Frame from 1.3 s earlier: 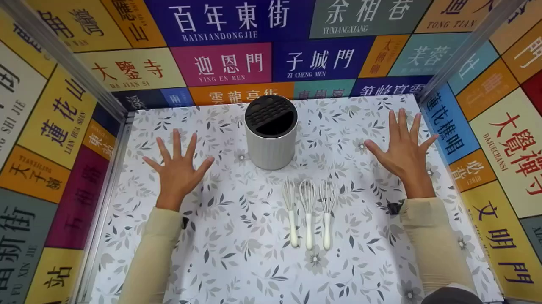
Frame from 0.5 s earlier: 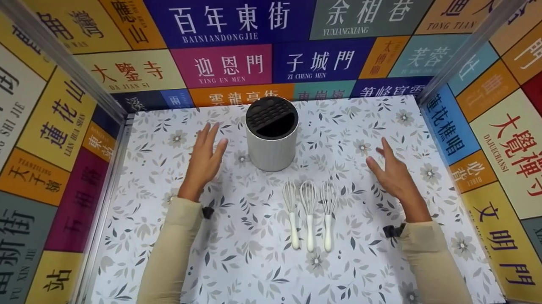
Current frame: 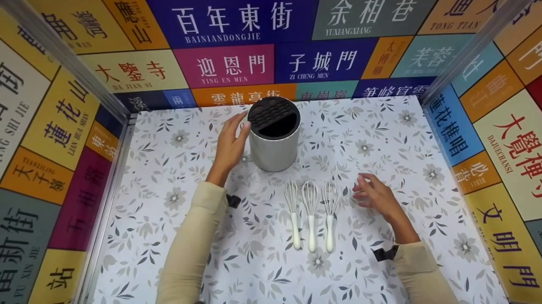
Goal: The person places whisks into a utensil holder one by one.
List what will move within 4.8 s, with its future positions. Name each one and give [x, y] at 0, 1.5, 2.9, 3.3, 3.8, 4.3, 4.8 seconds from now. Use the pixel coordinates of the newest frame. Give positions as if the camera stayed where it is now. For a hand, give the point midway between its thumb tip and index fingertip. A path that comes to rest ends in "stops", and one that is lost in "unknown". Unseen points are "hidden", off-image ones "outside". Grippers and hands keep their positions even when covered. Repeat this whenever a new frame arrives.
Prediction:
white wire whisk: [329, 216] [329, 214] [325, 190] [324, 172] [324, 148] [318, 119] [308, 97]
right hand: [363, 172] [334, 209] [327, 185] [327, 169] [328, 145] [323, 119] [310, 97]

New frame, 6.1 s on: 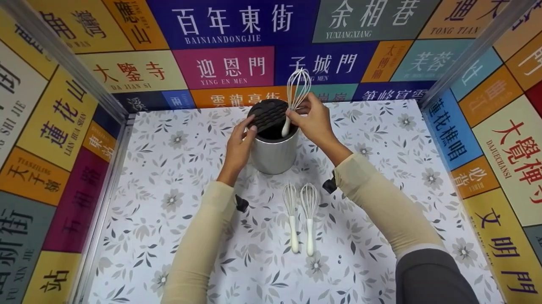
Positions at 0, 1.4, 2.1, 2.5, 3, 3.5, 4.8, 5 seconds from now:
white wire whisk: [292, 106] [290, 118] [288, 121] [279, 132] stops
right hand: [296, 104] [301, 108] [300, 113] [312, 118] [332, 135] [328, 159] [315, 207] [314, 211]

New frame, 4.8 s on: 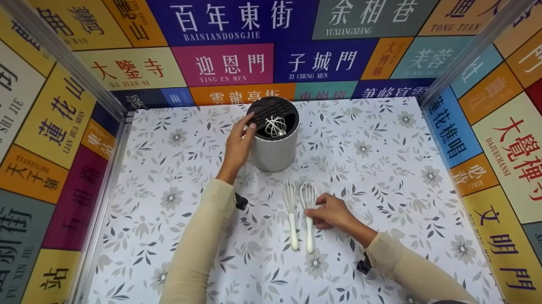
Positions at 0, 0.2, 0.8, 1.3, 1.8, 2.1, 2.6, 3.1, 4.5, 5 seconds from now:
white wire whisk: [309, 217] [309, 217] [310, 216] [310, 207] [311, 194] [310, 184] [313, 165] [306, 145] [302, 91] [296, 101]
right hand: [315, 204] [313, 209] [314, 210] [314, 202] [315, 188] [314, 177] [317, 158] [312, 137] [306, 84] [302, 95]

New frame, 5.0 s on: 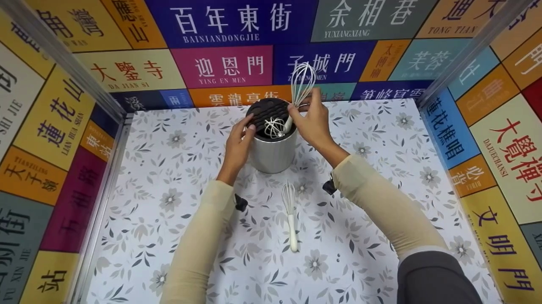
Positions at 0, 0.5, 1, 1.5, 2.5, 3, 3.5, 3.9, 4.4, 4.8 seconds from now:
white wire whisk: [296, 103] [294, 109] [291, 112] [291, 111] [289, 116] stops
right hand: [301, 96] [301, 96] [299, 97] [297, 97] [296, 105] [296, 106] [299, 108] [300, 110] [302, 118] [312, 133]

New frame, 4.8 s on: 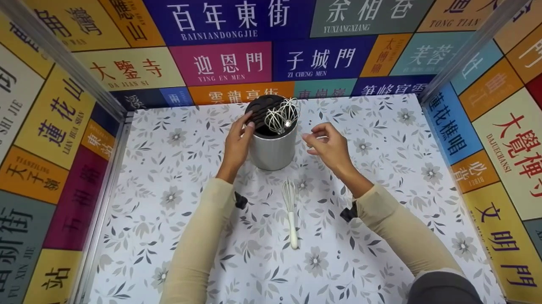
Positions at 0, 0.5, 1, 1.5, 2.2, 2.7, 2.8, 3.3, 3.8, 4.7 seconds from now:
white wire whisk: [291, 214] [291, 214] [291, 214] [290, 213] [286, 202] [281, 173] [279, 165] [276, 137] [268, 118] [265, 115]
right hand: [312, 130] [301, 170] [296, 198] [295, 213] [291, 201] [284, 174] [283, 167] [278, 139] [271, 120] [270, 111]

